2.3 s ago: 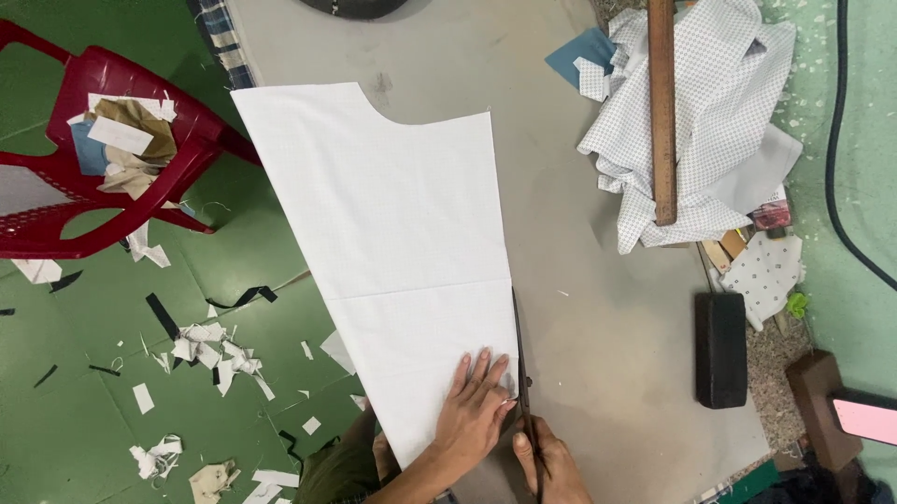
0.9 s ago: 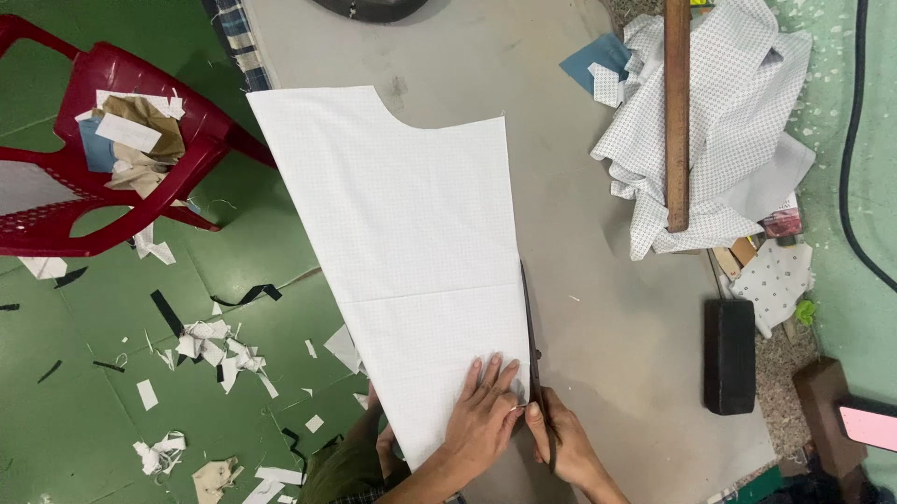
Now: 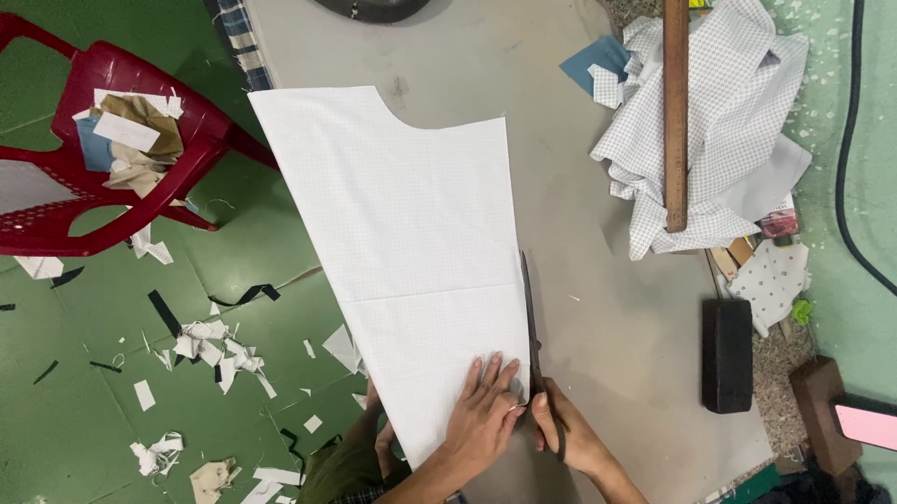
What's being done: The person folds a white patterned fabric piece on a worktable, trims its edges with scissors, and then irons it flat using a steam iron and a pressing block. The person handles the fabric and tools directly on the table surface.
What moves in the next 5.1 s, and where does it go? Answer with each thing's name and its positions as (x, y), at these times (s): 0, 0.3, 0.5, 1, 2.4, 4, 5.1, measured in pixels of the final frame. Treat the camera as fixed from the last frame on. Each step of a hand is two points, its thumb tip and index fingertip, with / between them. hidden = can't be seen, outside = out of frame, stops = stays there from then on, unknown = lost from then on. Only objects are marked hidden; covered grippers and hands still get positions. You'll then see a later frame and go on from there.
white patterned fabric piece: (425, 270) (425, 271) (424, 270) (425, 271) (423, 271) (471, 351) (437, 277)
large tailor's scissors: (534, 357) (537, 387) (536, 384) (535, 385) (537, 361) (616, 426) (656, 321)
left hand: (519, 404)/(515, 405) (519, 403)/(514, 406) (518, 402)/(514, 402) (517, 402)/(515, 402) (517, 404)/(513, 404) (366, 490)/(389, 423) (474, 240)/(502, 199)
right hand: (535, 396)/(520, 401) (544, 429)/(522, 417) (536, 424)/(521, 413) (534, 424)/(520, 418) (537, 400)/(525, 404) (580, 445)/(592, 445) (541, 461)/(560, 487)

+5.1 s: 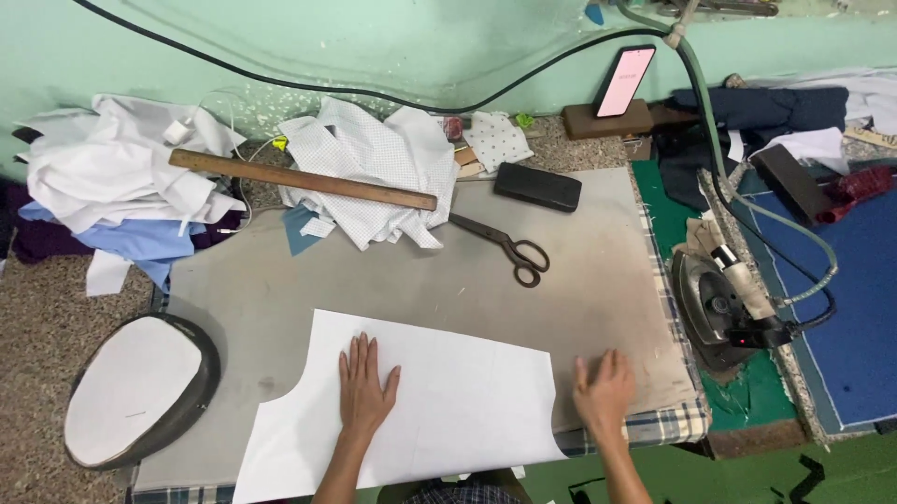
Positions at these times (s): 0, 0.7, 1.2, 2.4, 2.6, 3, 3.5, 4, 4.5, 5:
white patterned fabric piece: (413, 403) (429, 367) (418, 381) (418, 391) stops
steam iron: (722, 305) (722, 305) (722, 305) (738, 298) (746, 300) (618, 385) (288, 475) (235, 453) (413, 440) (649, 346)
left hand: (395, 367)/(372, 338) (370, 336)/(339, 317) (368, 395)/(340, 358) (703, 413)/(686, 375) (638, 411)/(617, 374) (486, 404)/(456, 377) (275, 445)/(236, 430) (287, 447)/(237, 435) (387, 396)/(353, 369) (435, 377)/(404, 351)
right hand: (576, 362)/(605, 349) (541, 285)/(561, 265) (510, 421)/(528, 388) (710, 276)/(715, 279) (716, 278)/(734, 280) (603, 363)/(610, 333) (313, 440)/(335, 415) (254, 431)/(267, 399) (396, 412)/(414, 397) (622, 328)/(639, 322)

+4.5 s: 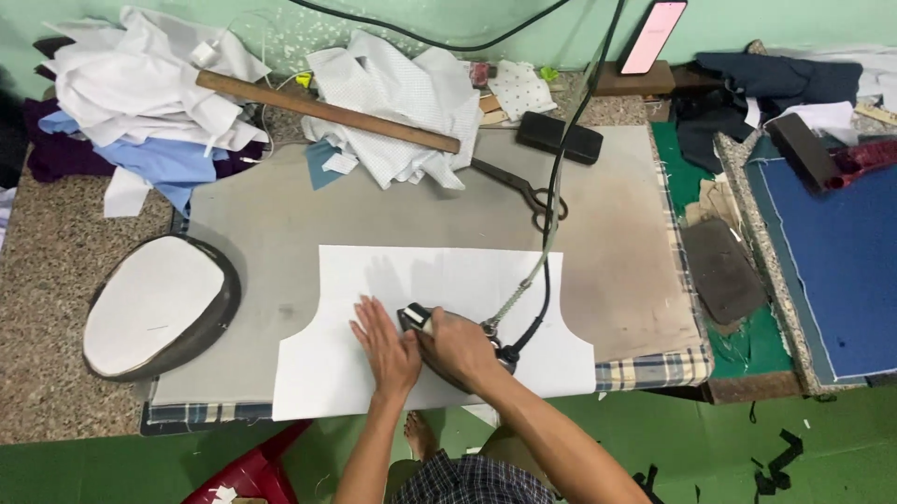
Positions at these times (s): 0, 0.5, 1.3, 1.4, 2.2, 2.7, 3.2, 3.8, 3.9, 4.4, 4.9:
steam iron: (448, 347) (660, 284) (668, 272) (664, 271) (666, 249) (650, 268) (547, 336) (560, 326) stops
black pressing block: (559, 139) (559, 139) (559, 139) (559, 139) (598, 162) (407, 334) (362, 298) stops
left hand: (410, 328)/(376, 300) (455, 314)/(424, 289) (561, 247)/(549, 213) (564, 235)/(552, 204) (590, 190)/(596, 148) (430, 344)/(407, 318) (384, 307)/(356, 283) stops
right hand: (421, 337)/(438, 327) (641, 272)/(657, 269) (654, 257)/(671, 260) (653, 259)/(670, 260) (654, 237)/(671, 240) (637, 241)/(653, 238) (538, 316)/(555, 309) (551, 299)/(566, 302) (549, 298)/(565, 303) (546, 301)/(565, 304) (550, 299)/(561, 297)

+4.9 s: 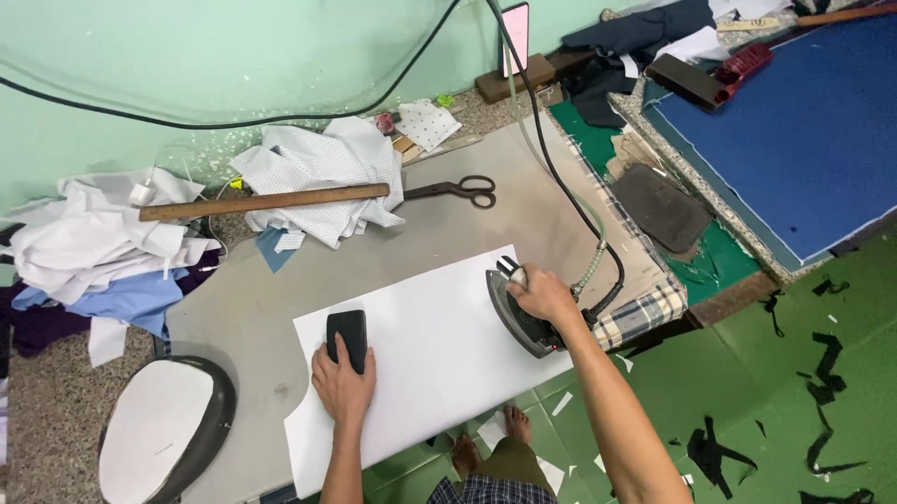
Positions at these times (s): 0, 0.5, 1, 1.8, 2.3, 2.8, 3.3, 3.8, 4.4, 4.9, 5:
steam iron: (526, 308) (527, 307) (527, 306) (499, 248) (499, 248) (499, 248) (499, 248) (492, 246) (498, 250) (470, 314) (440, 334)
black pressing block: (346, 346) (348, 346) (347, 347) (343, 359) (343, 359) (343, 359) (343, 359) (343, 359) (341, 344) (270, 317) (253, 313)
dark red hand brush: (741, 69) (741, 69) (741, 69) (741, 69) (773, 47) (678, 202) (757, 44) hidden hidden hidden hidden
left hand: (369, 351)/(336, 333) (370, 351)/(335, 332) (370, 352)/(336, 333) (594, 315)/(568, 303) (748, 224)/(717, 205) (857, 308)/(817, 326) (792, 250)/(752, 240) (593, 413)/(559, 403) (372, 347)/(332, 341) (285, 319)/(254, 310) (272, 317)/(239, 307)
right hand: (507, 283)/(520, 279) (506, 286)/(528, 281) (508, 285)/(527, 285) (595, 164)/(595, 151) (754, 96)/(757, 86) (742, 205)/(720, 205) (771, 72)/(776, 71) (520, 226)/(511, 207) (470, 227)/(484, 215) (429, 304)/(444, 287) (398, 327)/(410, 307)

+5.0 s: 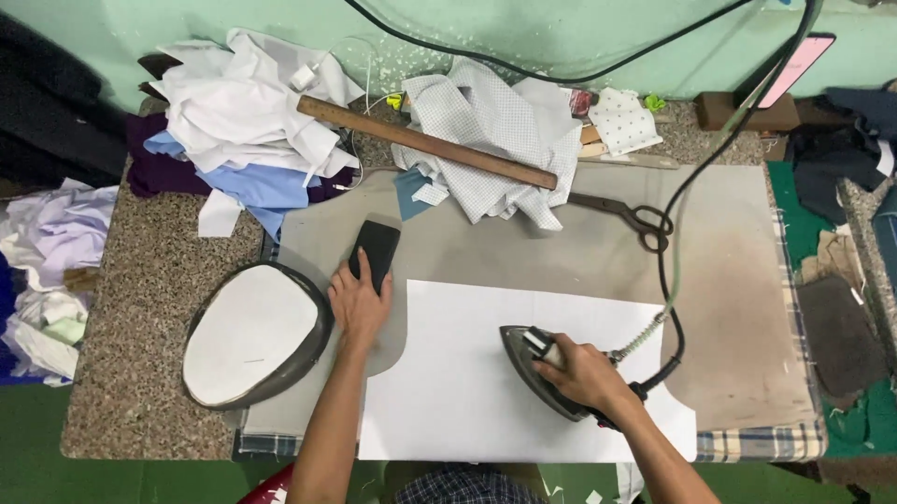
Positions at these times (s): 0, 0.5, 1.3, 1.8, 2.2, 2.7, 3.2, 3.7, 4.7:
steam iron: (554, 374) (472, 371) (605, 336) (637, 315) (637, 315) (575, 308) stops
black pressing block: (370, 260) (365, 257) (363, 267) (363, 267) (363, 267) (363, 267) (384, 222) (442, 231) (442, 231)
blue fabric scrap: (409, 193) (409, 193) (409, 193) (409, 193) (409, 193) (409, 193) (409, 193) (414, 180) outside
left hand: (390, 276)/(362, 251) (381, 268)/(356, 247) (546, 336)/(513, 305) (551, 330)/(515, 304) (519, 320)/(491, 294) (463, 294)/(429, 272) (406, 234)/(373, 215) (412, 186)/(397, 174) (521, 477)/(495, 460)
right hand: (537, 367)/(548, 343) (448, 363)/(460, 339) (611, 330)/(618, 314) (652, 310)/(649, 291) (636, 311)/(640, 292) (567, 306)/(569, 280) (566, 306)/(575, 285) (569, 310)/(578, 292) (571, 305)/(561, 281)

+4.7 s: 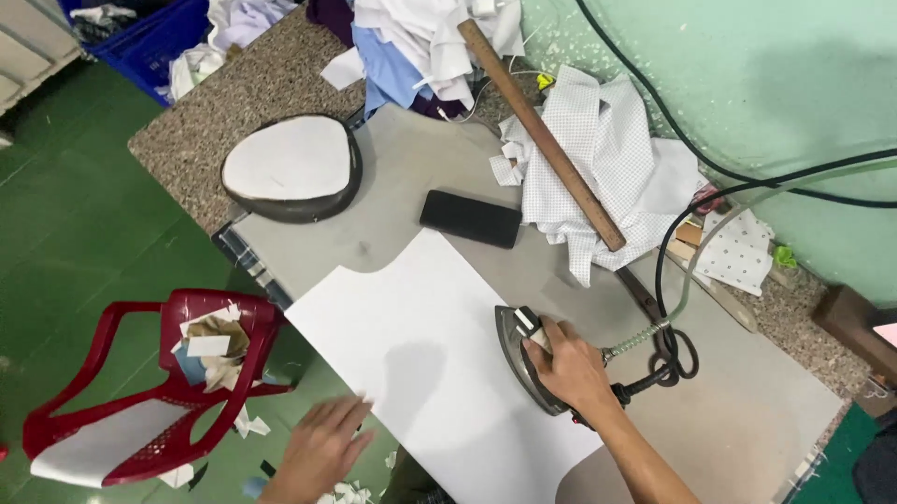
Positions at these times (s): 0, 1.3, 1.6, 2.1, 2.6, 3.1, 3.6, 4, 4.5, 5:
steam iron: (540, 360) (572, 400) (608, 436) (611, 440) (588, 419) (537, 361) (537, 360) (535, 354) (510, 328) (495, 311)
left hand: (371, 434)/(366, 404) (538, 361)/(527, 322) (547, 370)/(536, 330) (550, 372)/(537, 331) (471, 297)/(458, 261) (450, 270)/(443, 238) (447, 265)/(439, 234) stops
right hand: (530, 344)/(541, 321) (562, 386)/(577, 383) (603, 426)/(618, 423) (603, 431)/(621, 426) (581, 403)/(603, 399) (527, 350)/(553, 349) (525, 348)/(546, 338) (522, 343)/(551, 342) (498, 316)/(525, 313) (484, 302)/(508, 294)

